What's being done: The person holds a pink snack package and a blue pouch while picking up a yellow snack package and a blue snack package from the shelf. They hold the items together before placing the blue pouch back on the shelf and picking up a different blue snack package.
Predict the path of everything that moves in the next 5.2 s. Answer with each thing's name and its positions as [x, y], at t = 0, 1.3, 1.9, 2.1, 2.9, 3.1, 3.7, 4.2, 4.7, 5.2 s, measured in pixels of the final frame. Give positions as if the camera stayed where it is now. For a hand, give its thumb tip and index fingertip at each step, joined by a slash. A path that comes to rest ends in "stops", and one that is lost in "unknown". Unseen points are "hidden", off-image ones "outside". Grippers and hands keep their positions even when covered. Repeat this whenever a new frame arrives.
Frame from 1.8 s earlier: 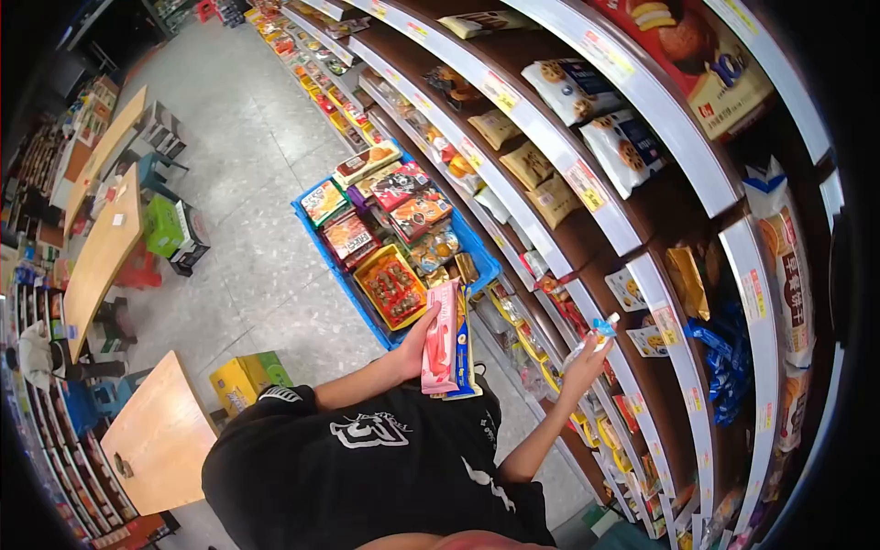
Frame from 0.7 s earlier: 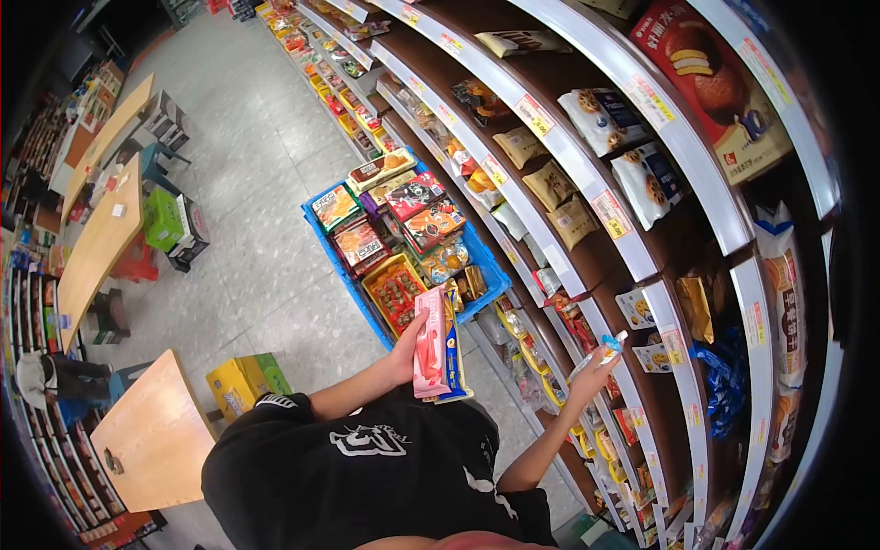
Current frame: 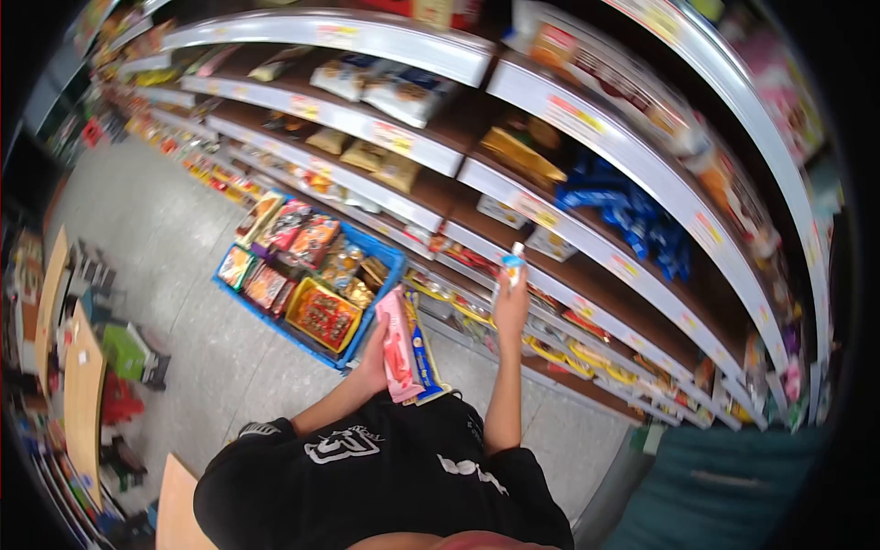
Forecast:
stack of pink, blue and cream snack packs: [407, 348] [551, 406] [618, 390] [632, 389] [645, 394] [658, 399] [645, 429] [638, 431] [615, 422] [588, 428]
blue and white spouted pouch: [512, 268] [635, 348] [655, 360] [665, 366] [685, 381] [689, 382] [692, 384] [692, 384] [679, 376] [665, 367]
left hand: [385, 314]/[413, 323] [552, 373]/[563, 385] [626, 358]/[628, 375] [641, 361]/[640, 376] [653, 369]/[649, 383] [665, 375]/[664, 388] [647, 407]/[648, 409] [634, 412]/[640, 412] [609, 403]/[618, 405] [576, 411]/[590, 409]
right hand: [506, 272]/[523, 258] [634, 352]/[642, 343] [654, 364]/[659, 358] [663, 370]/[667, 366] [685, 382]/[685, 379] [689, 385]/[689, 382] [692, 388]/[691, 381] [691, 388]/[690, 382] [679, 378]/[679, 372] [663, 368]/[663, 360]

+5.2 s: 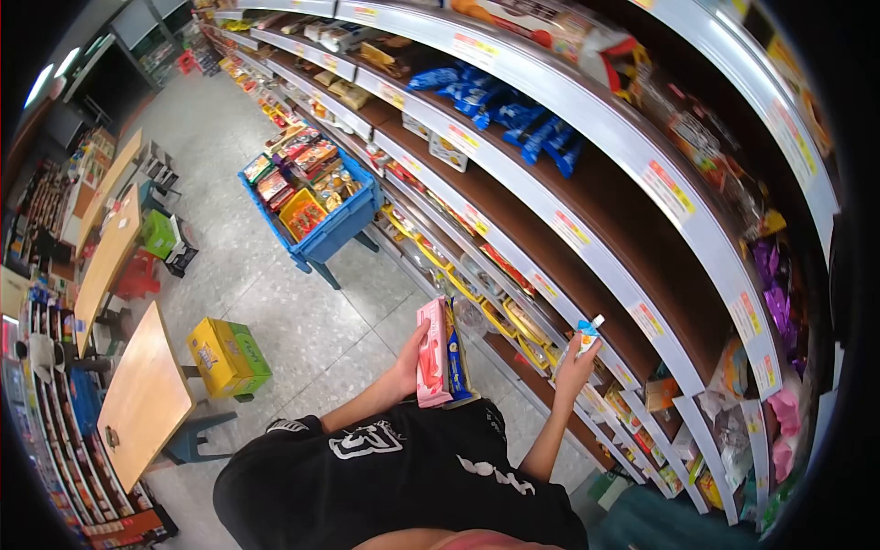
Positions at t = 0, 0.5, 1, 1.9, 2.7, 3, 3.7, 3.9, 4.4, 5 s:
stack of pink, blue and cream snack packs: [441, 353] [390, 345] [382, 338] stops
blue and white spouted pouch: [586, 338] [558, 308] [558, 305] [554, 298] stops
left hand: [427, 321]/[450, 331] [370, 316]/[395, 322] [359, 312]/[386, 316] [368, 307]/[395, 312] [366, 304]/[390, 310] unknown
right hand: [579, 335]/[589, 331] [548, 305]/[560, 305] [546, 301]/[555, 303] [544, 295]/[551, 294] [545, 294]/[556, 292] [543, 294]/[555, 292] [532, 296]/[556, 297] [534, 298]/[555, 296] [533, 298]/[554, 296] [540, 304]/[550, 298]

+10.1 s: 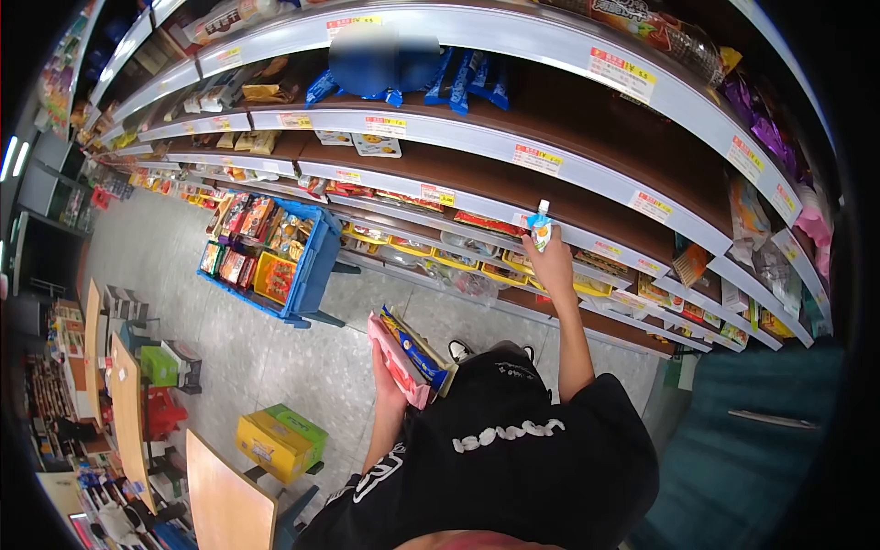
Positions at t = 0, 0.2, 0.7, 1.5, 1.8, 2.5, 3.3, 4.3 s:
blue and white spouted pouch: [540, 231] [537, 230] [532, 229] [545, 227] [537, 226] [536, 239] [584, 273] [577, 245]
right hand: [526, 236]/[547, 233] [523, 235]/[544, 232] [520, 233]/[540, 229] [531, 223]/[547, 233] [525, 225]/[544, 232] [530, 227]/[532, 231] [603, 259]/[579, 271] [566, 242]/[577, 249]

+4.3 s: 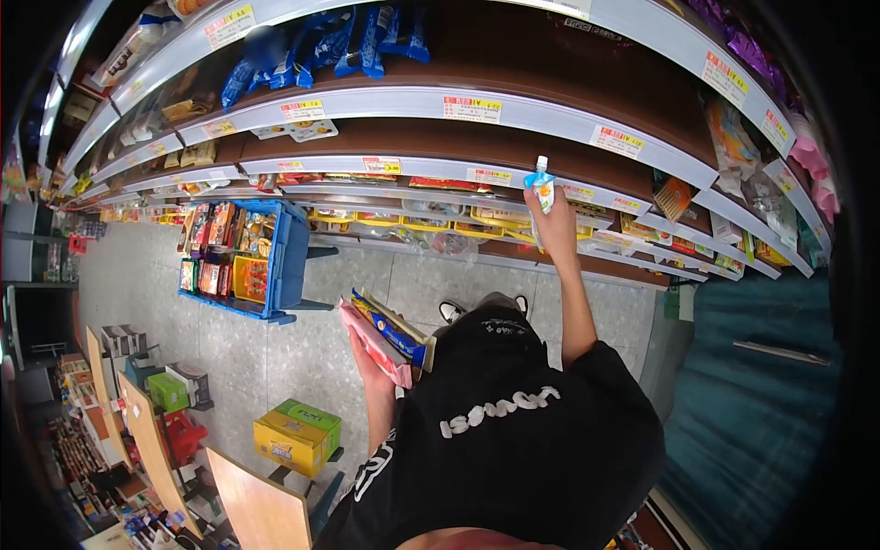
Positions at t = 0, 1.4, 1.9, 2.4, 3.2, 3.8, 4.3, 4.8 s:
stack of pink, blue and cream snack packs: [384, 337] [379, 342] [368, 343] [355, 349] [331, 353] [236, 330] [219, 315] [205, 307]
blue and white spouted pouch: [542, 192] [507, 184] [487, 181] [453, 178] [403, 173] [315, 170] [299, 170] [304, 169]
left hand: [348, 328]/[370, 308] [343, 332]/[366, 313] [331, 334]/[356, 315] [318, 342]/[339, 321] [298, 352]/[317, 331] [211, 324]/[228, 306] [197, 309]/[214, 294] unknown
right hand: [528, 192]/[544, 197] [492, 186]/[515, 189] [471, 183]/[497, 187] [438, 182]/[465, 180] [387, 179]/[418, 176] [300, 174]/[329, 173] [284, 171]/[310, 174] [288, 171]/[314, 172]

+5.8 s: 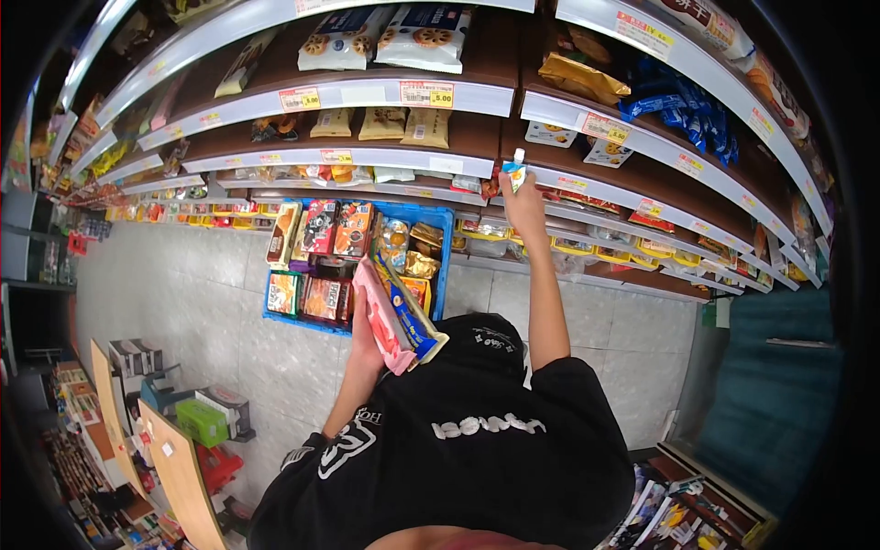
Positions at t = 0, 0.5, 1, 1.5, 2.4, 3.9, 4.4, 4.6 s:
stack of pink, blue and cream snack packs: [397, 313] [390, 300] [375, 304] [373, 304] [368, 295] [487, 299] [508, 330] [509, 332]
blue and white spouted pouch: [514, 176] [507, 172] [462, 169] [451, 168] [455, 188] hidden hidden hidden
left hand: [359, 288]/[388, 280] [354, 275]/[383, 268] [339, 281]/[366, 271] [337, 282]/[363, 272] [331, 278]/[356, 266] [441, 356]/[429, 334] [445, 356]/[431, 343] [466, 366]/[452, 352]
right hand: [503, 175]/[525, 182] [495, 170]/[514, 181] [447, 168]/[470, 178] [436, 170]/[461, 176] [442, 187]/[449, 191] [424, 267]/[406, 258] [438, 275]/[422, 259] [440, 283]/[424, 265]

